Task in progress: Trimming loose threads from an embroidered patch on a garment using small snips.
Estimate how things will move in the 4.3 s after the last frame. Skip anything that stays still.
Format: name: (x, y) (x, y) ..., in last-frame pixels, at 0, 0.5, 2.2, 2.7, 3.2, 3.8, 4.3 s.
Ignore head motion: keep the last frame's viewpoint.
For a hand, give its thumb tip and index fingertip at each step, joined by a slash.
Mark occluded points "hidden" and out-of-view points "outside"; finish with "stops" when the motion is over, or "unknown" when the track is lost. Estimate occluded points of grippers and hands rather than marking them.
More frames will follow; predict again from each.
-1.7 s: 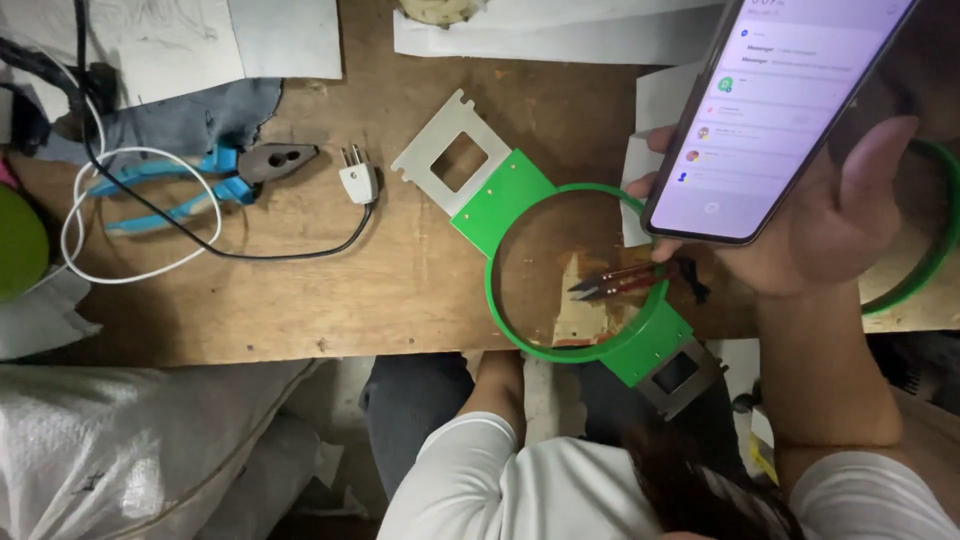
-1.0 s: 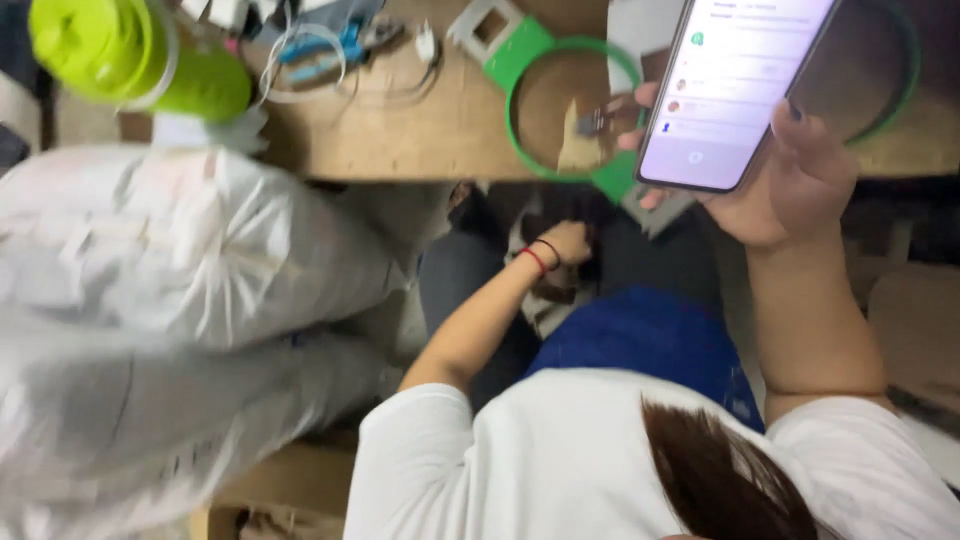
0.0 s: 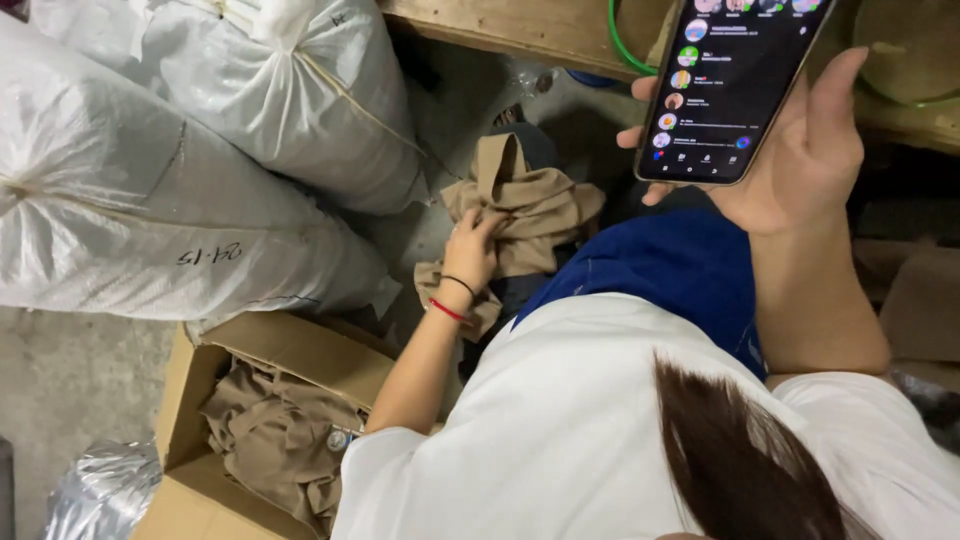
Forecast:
black smartphone: (727, 67) (737, 42) hidden hidden hidden hidden hidden
tan embroidered garment: (518, 218) (513, 207) (548, 234) (554, 225) (541, 219) (526, 214) (552, 225)
small red-handled thread snips: hidden hidden hidden hidden hidden (644, 161) (728, 180)
left hand: (503, 246)/(513, 212) (600, 251)/(599, 229) (566, 209)/(567, 204) (454, 212)/(461, 217) (439, 215)/(439, 213) (513, 227)/(520, 245) (548, 239)/(542, 252)
right hand: (858, 55)/(689, 26) (869, 26)/(703, 2) unknown

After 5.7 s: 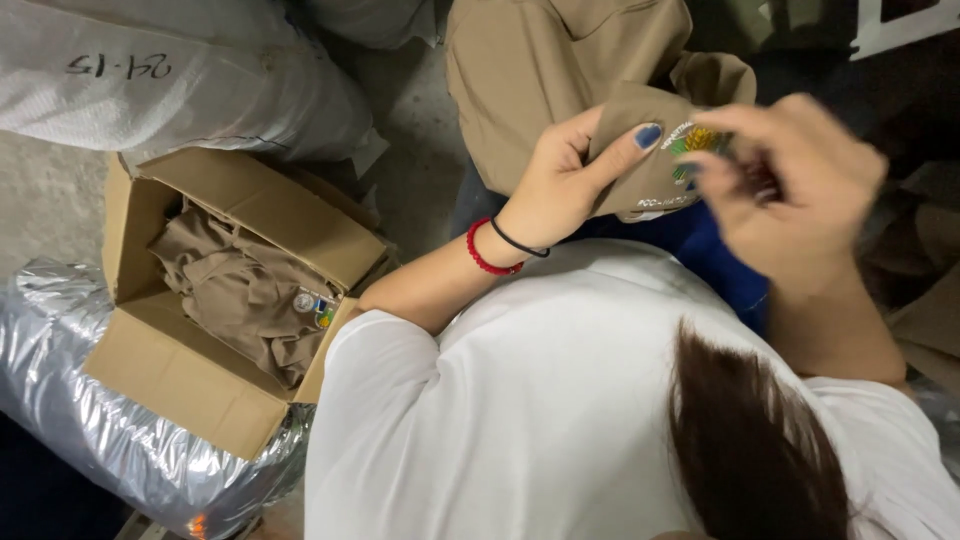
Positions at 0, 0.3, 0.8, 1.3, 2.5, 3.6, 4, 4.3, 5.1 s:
tan embroidered garment: (600, 90) (601, 88) (597, 90) (595, 91) (584, 90) (592, 73) stops
small red-handled thread snips: (758, 177) (760, 197) (762, 183) (709, 156) (729, 151) (729, 133) (726, 133) (722, 139) (744, 145)
left hand: (648, 136)/(647, 156) (643, 137)/(649, 148) (637, 133)/(641, 147) (631, 127)/(641, 147) (668, 142)/(686, 160) (636, 107)/(657, 95) (639, 110)/(660, 102) (637, 112)/(656, 118) (634, 113)/(657, 103)
right hand: (723, 136)/(740, 129) (704, 165)/(697, 196) (717, 163)/(714, 177) (684, 154)/(699, 125) (699, 165)/(708, 128) (694, 131)/(705, 110) (700, 130)/(721, 100) (701, 131)/(703, 102) (724, 102)/(689, 99)

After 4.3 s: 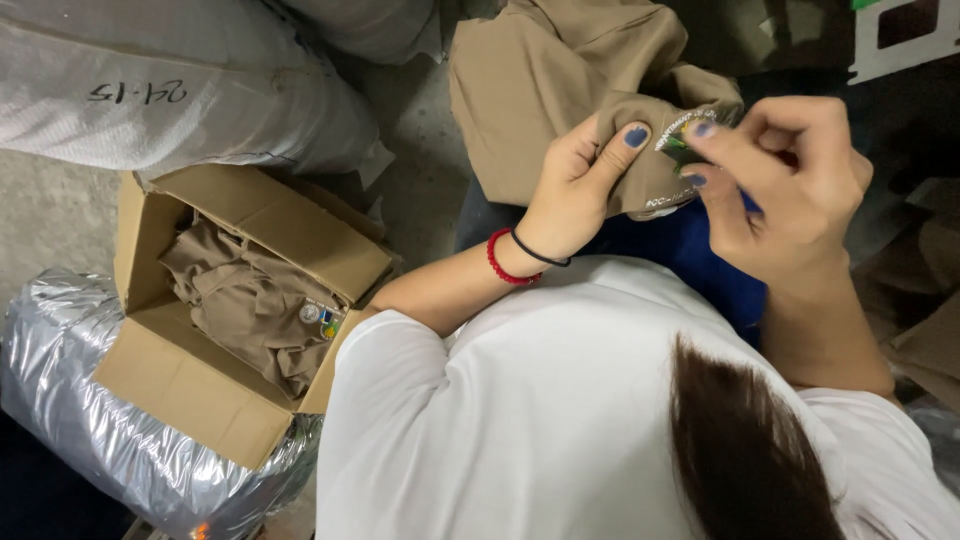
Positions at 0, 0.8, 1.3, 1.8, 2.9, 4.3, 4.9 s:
small red-handled thread snips: (720, 160) (742, 166) (728, 170) (731, 183) (725, 171) (710, 162) (711, 164)
left hand: (636, 132)/(655, 138) (633, 133)/(656, 122) (644, 151)/(661, 128) (647, 152)/(659, 123) (646, 150)/(656, 136) (648, 136)/(662, 135) (644, 135)/(658, 129)
right hand: (699, 153)/(701, 124) (722, 123)/(688, 121) (701, 167)/(705, 128) (716, 153)/(714, 125) (695, 154)/(699, 134) stops

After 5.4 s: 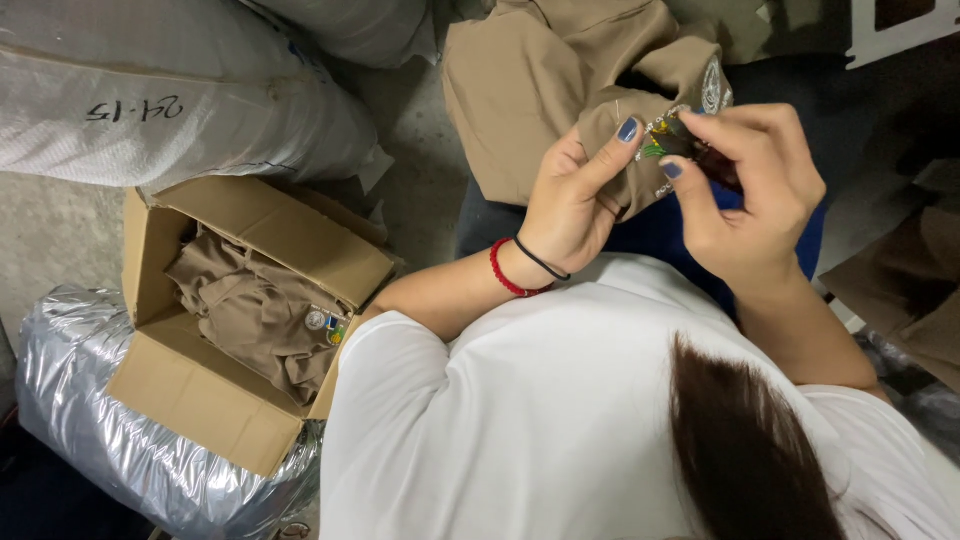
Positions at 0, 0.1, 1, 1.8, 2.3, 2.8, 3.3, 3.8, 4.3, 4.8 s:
small red-handled thread snips: (705, 154) (701, 156) (712, 149) (723, 154) (726, 157) (723, 152) (718, 149) (723, 157) (724, 151) (717, 158)
left hand: (632, 128)/(641, 129) (632, 130)/(635, 131) (629, 136)/(632, 126) (641, 149)/(629, 118) (638, 148)/(631, 115) (642, 149)/(631, 116) (644, 154)/(632, 119) (644, 156)/(633, 123) (630, 145)/(630, 132) (630, 148)/(633, 119)
right hand: (678, 146)/(691, 115) (679, 140)/(684, 117) (693, 142)/(705, 114) (700, 145)/(708, 119) (708, 141)/(717, 116) (711, 137)/(710, 112) (701, 143)/(703, 112) (707, 133)/(702, 121) (708, 144)/(723, 121) (699, 152)/(707, 122)

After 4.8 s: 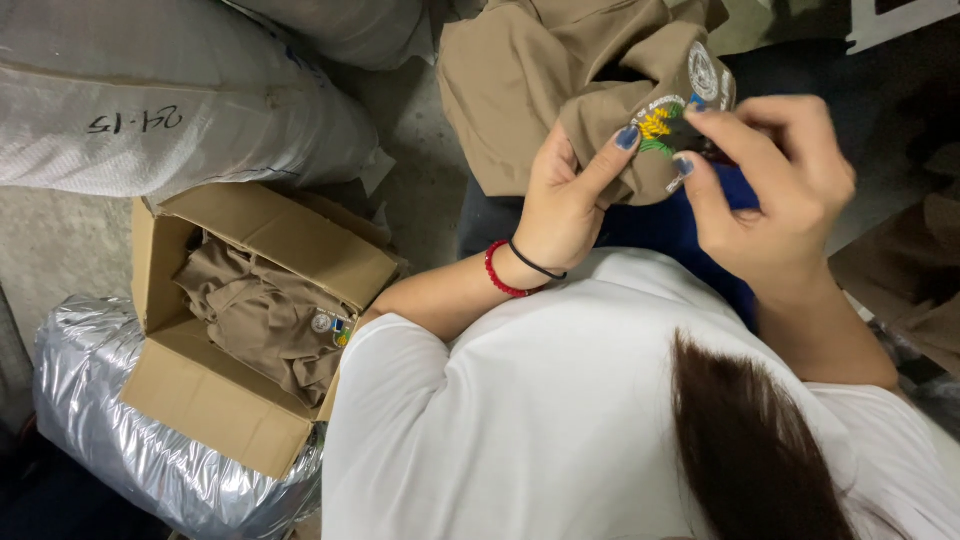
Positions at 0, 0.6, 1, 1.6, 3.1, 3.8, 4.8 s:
small red-handled thread snips: (711, 147) (711, 149) (715, 151) (724, 143) (709, 145) (706, 149) (753, 131)
left hand: (623, 139)/(626, 110) (623, 136)/(620, 103) (624, 137)/(620, 105) (627, 139)/(620, 104) (639, 153)/(618, 117) (642, 152)/(614, 129) (651, 167)/(652, 154)
right hand: (693, 141)/(700, 111) (697, 148)/(706, 115) (699, 144)/(708, 120) (702, 138)/(713, 113) (693, 144)/(711, 115) (694, 143)/(700, 118) (719, 115)/(678, 122)

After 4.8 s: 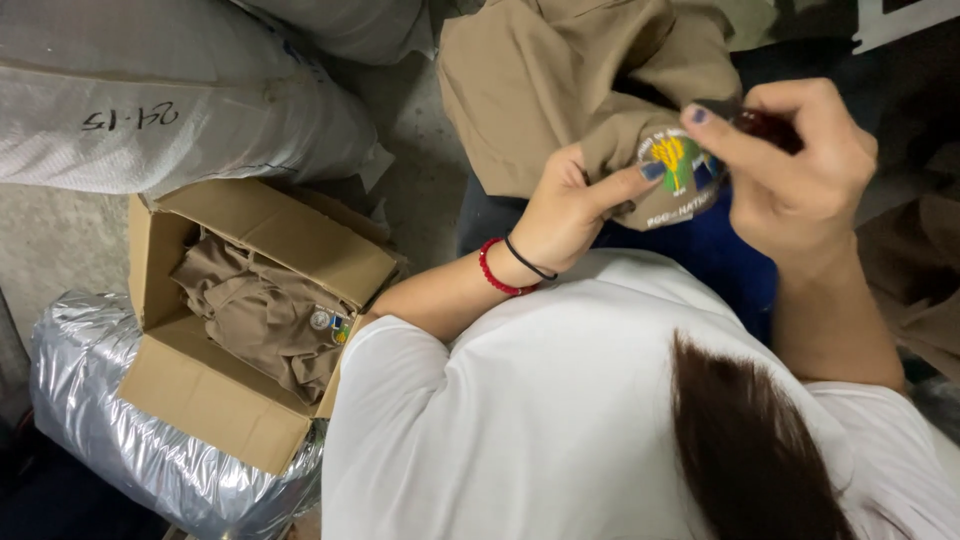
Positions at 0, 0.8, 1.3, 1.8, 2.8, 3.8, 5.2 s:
small red-handled thread snips: (762, 129) (836, 124) (745, 164) (737, 162) (741, 158) (735, 188) (755, 157)
left hand: (657, 165)/(658, 152) (651, 176)/(668, 155) (653, 173)/(679, 147) (654, 174)/(662, 173) (662, 171)/(653, 173) (666, 172)/(644, 188) (663, 162)/(661, 177)
right hand: (727, 112)/(685, 120) (799, 112)/(763, 105) (718, 173)/(744, 134) (708, 168)/(725, 148) (732, 143)/(728, 120) (700, 147)/(711, 136) (725, 149)/(736, 115)

